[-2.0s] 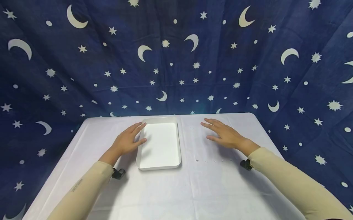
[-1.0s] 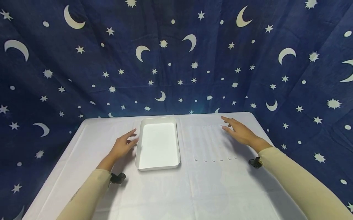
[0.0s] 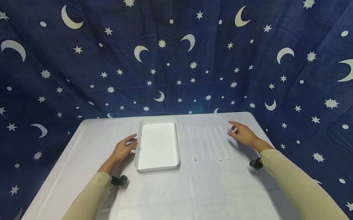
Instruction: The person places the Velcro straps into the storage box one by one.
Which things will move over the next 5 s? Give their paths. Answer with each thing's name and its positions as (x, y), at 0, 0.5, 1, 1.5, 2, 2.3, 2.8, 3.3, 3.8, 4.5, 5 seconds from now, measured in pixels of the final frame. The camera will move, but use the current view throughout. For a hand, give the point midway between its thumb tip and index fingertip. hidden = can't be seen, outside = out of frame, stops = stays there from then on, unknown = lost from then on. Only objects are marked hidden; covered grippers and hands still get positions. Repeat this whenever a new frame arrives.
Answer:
right hand: (230, 128) (230, 133) (230, 136) (229, 138) stops

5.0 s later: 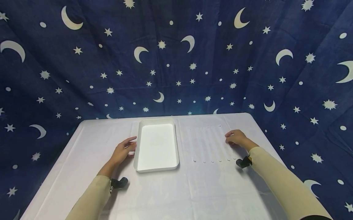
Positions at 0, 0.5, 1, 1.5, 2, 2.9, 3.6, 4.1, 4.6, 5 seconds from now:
white Velcro strap: (226, 142) (227, 142) (226, 142) (225, 140) (225, 138) (222, 127) (208, 129) (196, 134) (180, 135) (171, 136)
right hand: (228, 141) (229, 143) (229, 143) (229, 143) (228, 139) (225, 131) (211, 133) (198, 136) (182, 137) (172, 138)

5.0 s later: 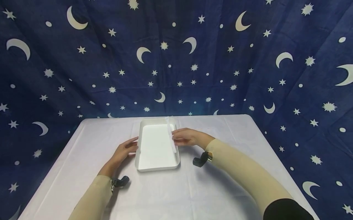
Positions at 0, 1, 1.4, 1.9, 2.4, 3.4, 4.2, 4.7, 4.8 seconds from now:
white Velcro strap: (172, 136) (153, 143) (148, 144) (146, 145) (145, 148) stops
right hand: (172, 138) (153, 144) (149, 145) (147, 148) (147, 151) (148, 150) (213, 139) (227, 150) (227, 150)

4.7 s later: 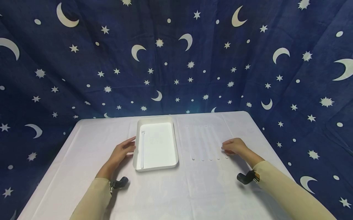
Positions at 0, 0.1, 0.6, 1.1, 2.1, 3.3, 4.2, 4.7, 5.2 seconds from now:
white Velcro strap: (219, 142) (219, 142) (219, 142) (219, 142) (217, 140) (213, 132) (205, 128) (195, 128) (185, 127)
right hand: (225, 148) (225, 148) (225, 150) (225, 150) (223, 148) (218, 140) (210, 137) (201, 136) (191, 136)

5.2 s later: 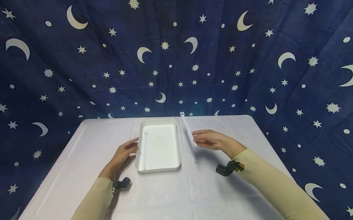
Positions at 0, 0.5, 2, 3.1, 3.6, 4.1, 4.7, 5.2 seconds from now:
white Velcro strap: (189, 130) (176, 130) (153, 145) (148, 151) stops
right hand: (194, 138) (182, 139) (156, 153) (149, 159) (150, 162) (162, 153) (211, 147) (224, 152)

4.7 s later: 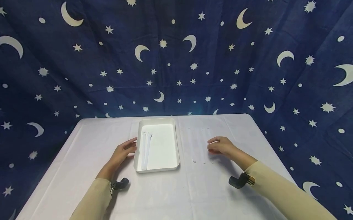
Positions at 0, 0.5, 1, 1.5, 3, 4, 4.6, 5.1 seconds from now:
white Velcro strap: (213, 145) (213, 145) (213, 145) (213, 145) (212, 143) (211, 139) (211, 135) (211, 134)
right hand: (209, 146) (222, 151) (220, 154) (220, 155) (217, 153) (215, 147) (215, 142) (216, 139)

